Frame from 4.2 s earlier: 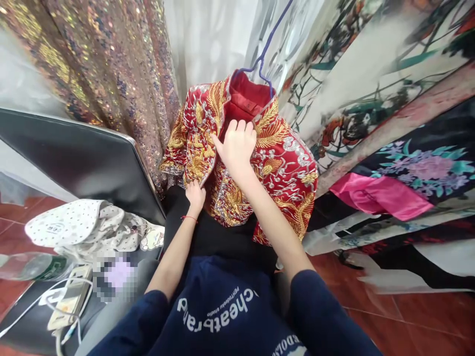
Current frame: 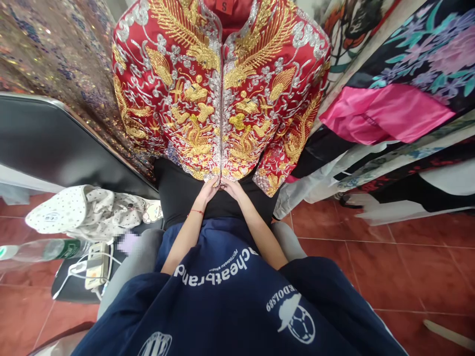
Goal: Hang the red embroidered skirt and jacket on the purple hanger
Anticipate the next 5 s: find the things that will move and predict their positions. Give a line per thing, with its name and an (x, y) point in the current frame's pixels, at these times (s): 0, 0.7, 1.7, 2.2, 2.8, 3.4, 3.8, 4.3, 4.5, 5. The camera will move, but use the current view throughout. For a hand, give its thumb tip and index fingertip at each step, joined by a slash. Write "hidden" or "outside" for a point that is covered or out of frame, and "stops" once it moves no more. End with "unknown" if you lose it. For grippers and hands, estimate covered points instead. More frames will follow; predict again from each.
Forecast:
red and gold embroidered jacket: (221, 94) (223, 95) (224, 101) (225, 99) (224, 100) (211, 100) (215, 102) (208, 88) (203, 76) (202, 62)
left hand: (219, 175)/(219, 175) (220, 177)/(218, 176) (217, 176)/(217, 175) (220, 178)/(219, 177) (218, 177)/(214, 172) (213, 152)/(212, 156) (215, 142)/(218, 145) (215, 133)/(211, 143) (200, 112)/(202, 114) (196, 23)/outside
right hand: (220, 179)/(222, 176) (224, 173)/(221, 174) (217, 179)/(218, 185) (219, 176)/(219, 179) (218, 146)/(216, 152) (209, 136)/(208, 143) (206, 106)/(204, 117) (204, 42)/(201, 63) (207, 59)/(204, 80) (240, 13)/outside

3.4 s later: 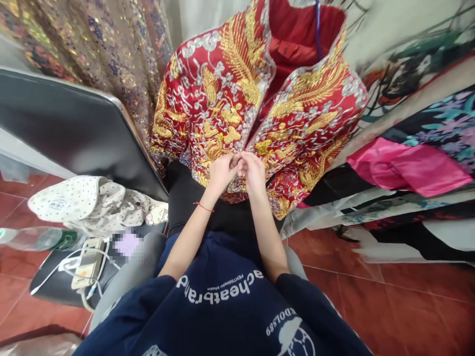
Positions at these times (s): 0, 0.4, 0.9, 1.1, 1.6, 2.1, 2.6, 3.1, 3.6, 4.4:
red and gold embroidered jacket: (249, 119) (252, 121) (252, 108) (254, 98) (263, 89) (256, 80) (244, 111) (244, 110) (246, 110) (258, 99)
purple wire hanger: (318, 28) (318, 28) (318, 28) (318, 28) (318, 28) (318, 28) outside outside outside outside
left hand: (236, 165)/(234, 169) (240, 156)/(241, 160) (243, 148)/(237, 157) (239, 128)/(239, 130) (263, 54)/(265, 34) (240, 11)/(244, 18) (200, 38)/(196, 58) (200, 41)/(194, 60) (165, 60)/(166, 86) (246, 30)/(229, 47)
right hand: (242, 151)/(238, 158) (252, 126)/(244, 134) (270, 72)/(258, 88) (262, 85)/(252, 101) (312, 57)/(323, 28) (322, 21)/(309, 15) (305, 68)/(316, 76) (305, 68)/(313, 79) (309, 97)/(348, 74) (253, 71)/(239, 93)

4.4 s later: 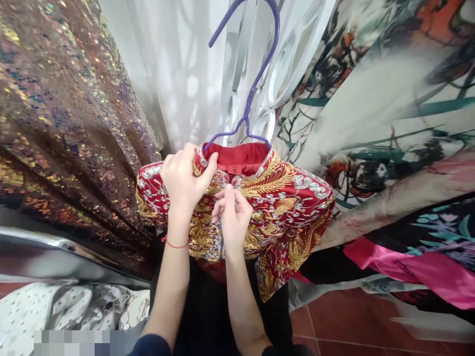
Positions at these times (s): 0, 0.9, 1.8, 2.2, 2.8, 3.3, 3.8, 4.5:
red and gold embroidered jacket: (237, 208) (241, 210) (238, 208) (235, 201) (239, 198) (239, 200) (235, 209) (249, 217)
left hand: (215, 153)/(202, 161) (216, 161)/(203, 159) (220, 223)/(218, 232) (212, 225)/(210, 230) (196, 230)/(193, 239) (190, 232)/(185, 248) (200, 212)/(172, 204) (128, 153)/(123, 149)
right hand: (227, 185)/(217, 199) (227, 214)/(224, 232) (224, 229)/(224, 241) (220, 231)/(220, 243) (213, 242)/(213, 242) (213, 247)/(212, 253) (262, 165)/(271, 162) (257, 166)/(269, 181)

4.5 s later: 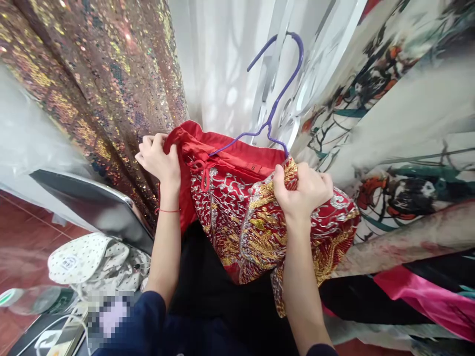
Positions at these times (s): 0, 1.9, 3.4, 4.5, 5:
red and gold embroidered jacket: (263, 213) hidden (155, 354) outside outside
red embroidered skirt: (226, 208) (257, 235) (243, 195) (243, 235) (243, 235)
purple wire hanger: (269, 123) (268, 121) (261, 124) (247, 143) (247, 143)
left hand: (174, 144)/(171, 141) (222, 166)/(222, 165) outside/(73, 354) (138, 306)/(141, 299) unknown

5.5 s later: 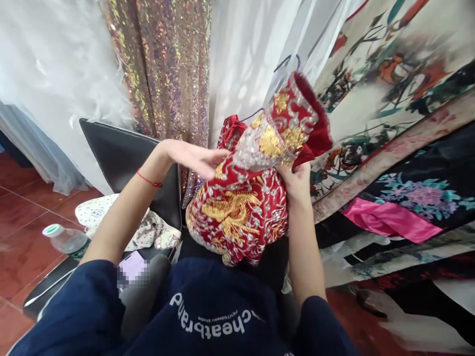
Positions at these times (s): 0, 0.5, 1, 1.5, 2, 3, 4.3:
red and gold embroidered jacket: (252, 183) (210, 161) (140, 150) stops
red embroidered skirt: (232, 136) (232, 136) (232, 136) (232, 136) (254, 180) (276, 183) (264, 186)
purple wire hanger: (286, 63) (286, 63) (286, 63) (286, 63) (279, 106) (299, 108) (296, 110)
right hand: (271, 163)/(267, 156) (231, 142)/(231, 125) (157, 184)/(143, 180) (183, 217)/(167, 210) (265, 183)/(261, 167) (246, 184)/(240, 189) (296, 200)/(291, 206)

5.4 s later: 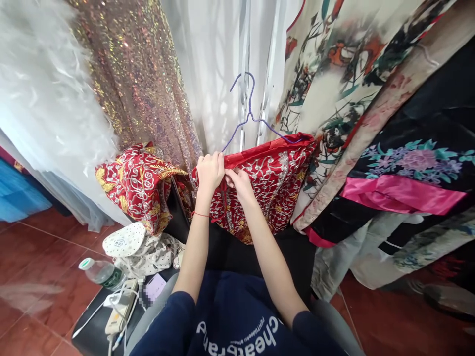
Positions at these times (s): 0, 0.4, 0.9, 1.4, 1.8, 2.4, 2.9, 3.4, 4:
left hand: (221, 155)/(221, 162) (222, 155)/(222, 160) (218, 160)/(222, 158) (220, 169)/(225, 158) (222, 174)/(225, 159) (210, 170)/(222, 155) (223, 153)/(222, 162) (224, 148)/(219, 165) (229, 154)/(220, 164)
right hand: (221, 167)/(229, 175) (218, 196)/(228, 201) (222, 166)/(227, 174) (224, 170)/(231, 182) (227, 175)/(236, 191) (279, 170)/(276, 187) (243, 172)/(245, 179) (218, 169)/(220, 171) (221, 173)/(222, 178)

